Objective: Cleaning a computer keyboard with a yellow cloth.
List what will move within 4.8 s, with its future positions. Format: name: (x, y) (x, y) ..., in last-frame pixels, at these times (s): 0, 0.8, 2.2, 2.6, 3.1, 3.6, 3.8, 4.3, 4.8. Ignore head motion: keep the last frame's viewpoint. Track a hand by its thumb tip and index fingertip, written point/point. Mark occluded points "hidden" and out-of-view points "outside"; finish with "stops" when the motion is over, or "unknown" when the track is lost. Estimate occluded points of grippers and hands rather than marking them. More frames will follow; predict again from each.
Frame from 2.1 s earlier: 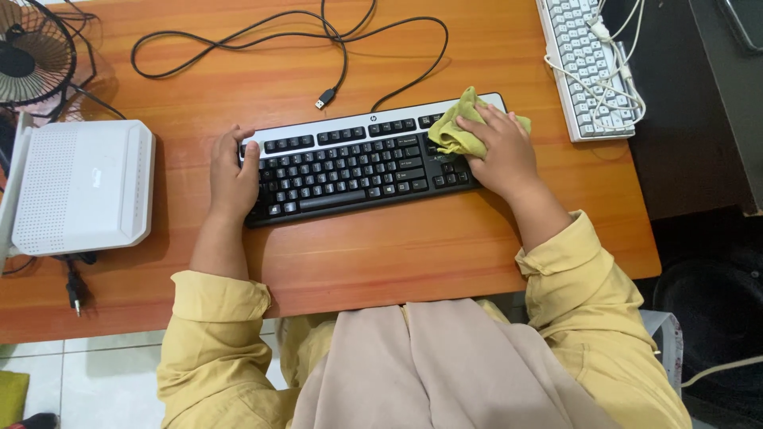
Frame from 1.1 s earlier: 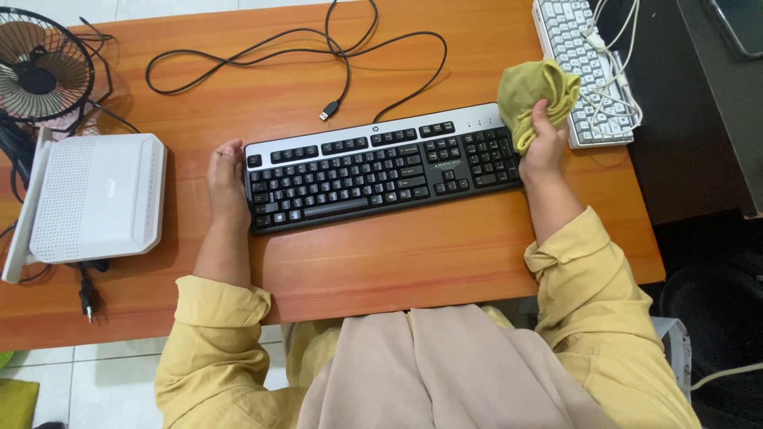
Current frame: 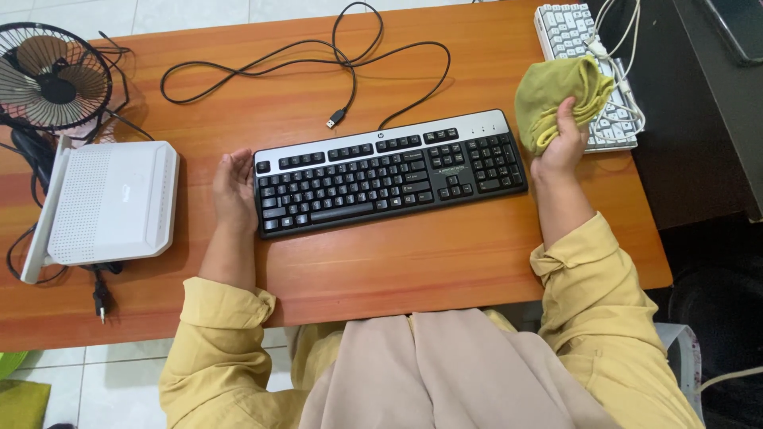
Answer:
yellow cloth: (558, 100) (521, 111) (335, 151) (292, 169) (361, 231) (536, 175) (518, 177) (401, 187) (428, 151)
black and silver keyboard: (390, 174) (423, 174) (434, 175) stops
left hand: (223, 157)/(243, 153) (253, 159)/(269, 153) (239, 162)/(260, 154) (232, 155)/(256, 149) (286, 176)/(281, 159) (375, 260)/(366, 201) (390, 286)/(383, 218) (390, 291)/(381, 218) (417, 296)/(408, 226)
right hand: (572, 98)/(572, 81) (513, 129)/(530, 107) (337, 179)/(321, 149) (296, 199)/(273, 172) (383, 255)/(344, 238) (535, 201)/(535, 173) (506, 200)/(509, 172) (400, 215)/(382, 186) (442, 177)/(422, 149)

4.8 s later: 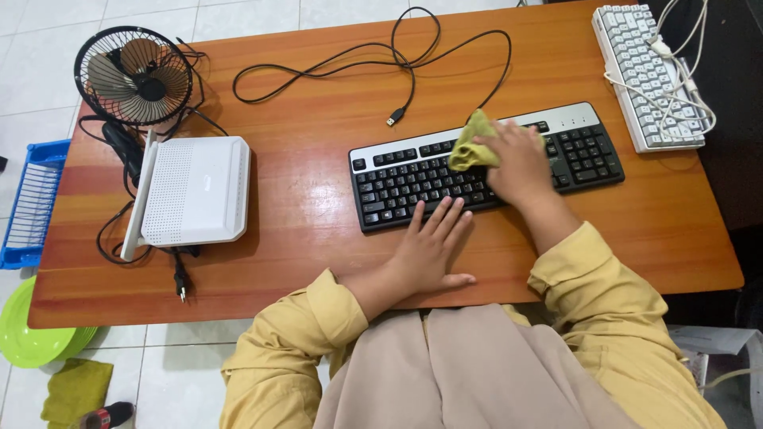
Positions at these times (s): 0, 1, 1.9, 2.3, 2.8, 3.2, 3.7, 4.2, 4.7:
yellow cloth: (482, 142) (532, 133) (532, 126) stops
left hand: (473, 280)/(464, 213) (490, 273)/(487, 221) (489, 276)/(486, 222) (490, 275)/(484, 223) stops
right hand: (494, 167)/(475, 140) (511, 182)/(516, 126) (513, 143)/(524, 122) (510, 144)/(522, 121) (507, 146)/(521, 122) (506, 145)/(521, 123) (506, 145)/(520, 121) (506, 146)/(520, 121) (509, 149)/(513, 126)

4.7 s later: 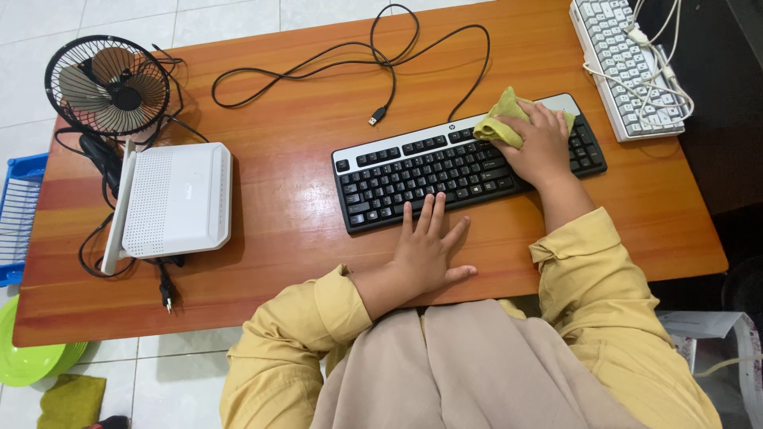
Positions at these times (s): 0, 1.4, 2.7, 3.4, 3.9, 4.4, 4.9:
yellow cloth: (511, 118) (477, 156) (497, 150) (494, 149) (488, 152) (486, 155) (492, 146)
left hand: (475, 271)/(465, 217) (475, 301)/(488, 276) (475, 302)/(488, 277) (476, 302)/(489, 277) (476, 302)/(489, 278) (474, 302)/(489, 278) (478, 275)/(482, 235)
right hand: (493, 143)/(497, 120) (463, 204)/(461, 200) (485, 197)/(483, 195) (473, 196)/(470, 176) (459, 193)/(465, 189) (461, 205)/(464, 201) (454, 173)/(462, 169)

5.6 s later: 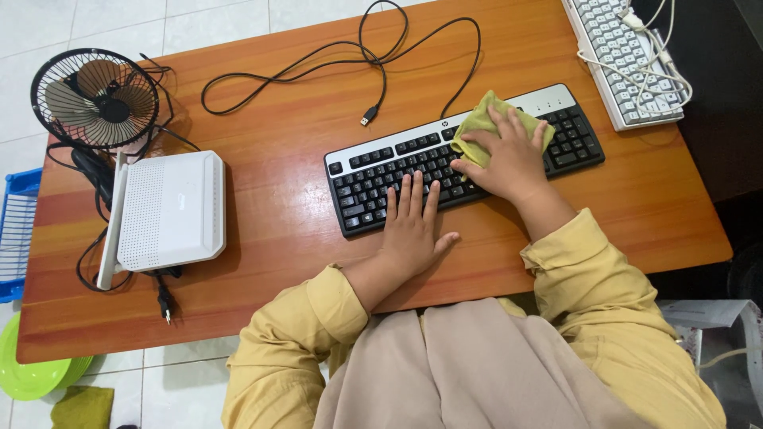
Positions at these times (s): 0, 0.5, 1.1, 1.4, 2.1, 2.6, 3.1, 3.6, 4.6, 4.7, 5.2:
yellow cloth: (495, 129) (495, 125) (494, 125) (494, 124) (551, 94) (545, 99) (419, 127) (337, 150) (518, 172) (533, 166) (585, 137)
left hand: (458, 236)/(434, 183) (464, 252)/(443, 188) (464, 253)/(443, 188) (465, 253)/(445, 189) (425, 205)/(408, 163) (333, 145)/(317, 132) (285, 142)/(312, 126) (271, 145)/(299, 127) (337, 152)/(328, 152) (337, 150)/(329, 152) (331, 146)/(330, 151)
right hand: (451, 170)/(464, 138) (453, 163)/(464, 123) (453, 162)/(464, 123) (453, 161)/(464, 123) (525, 112)/(541, 88) (530, 115)/(525, 89) (409, 149)/(392, 129) (335, 182)/(311, 162) (515, 209)/(497, 186) (528, 200)/(515, 175) (573, 160)/(578, 141)

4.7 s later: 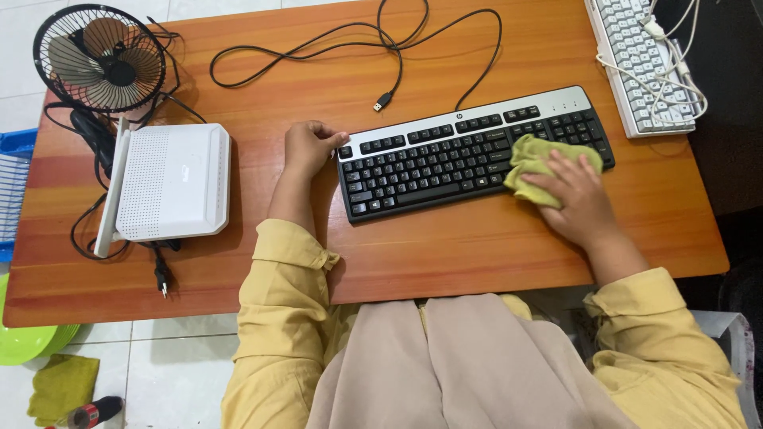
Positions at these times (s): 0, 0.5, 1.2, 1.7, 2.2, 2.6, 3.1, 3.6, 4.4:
yellow cloth: (546, 168) (599, 143) stops
right hand: (538, 202)/(526, 176) (585, 165)/(592, 146) (578, 166)/(589, 145) stops

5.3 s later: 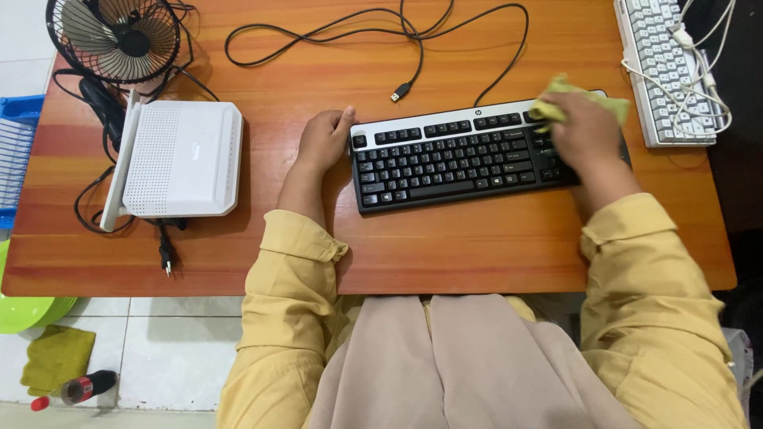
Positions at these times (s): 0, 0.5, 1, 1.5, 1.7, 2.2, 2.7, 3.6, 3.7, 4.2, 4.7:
yellow cloth: (575, 105) (439, 114) (375, 146) (438, 187) (509, 173) (607, 138) (559, 105) (377, 130) (385, 128) (385, 131) (466, 124)
left hand: (352, 108)/(353, 123) (343, 102)/(352, 123) (326, 102)/(350, 118) (351, 109)/(355, 120) (355, 113)/(355, 121) (354, 112)/(356, 121) (350, 111)/(354, 124) (336, 104)/(346, 114) (335, 103)/(346, 114) (341, 108)/(347, 115) (343, 107)/(351, 121)
right hand: (559, 119)/(547, 97) (419, 131)/(406, 110) (363, 178)/(345, 154) (434, 216)/(415, 204) (495, 202)/(481, 178) (596, 153)/(591, 128) (544, 105)/(541, 86) (353, 166)/(346, 123) (357, 161)/(354, 117) (378, 160)/(359, 129) (467, 134)/(452, 107)

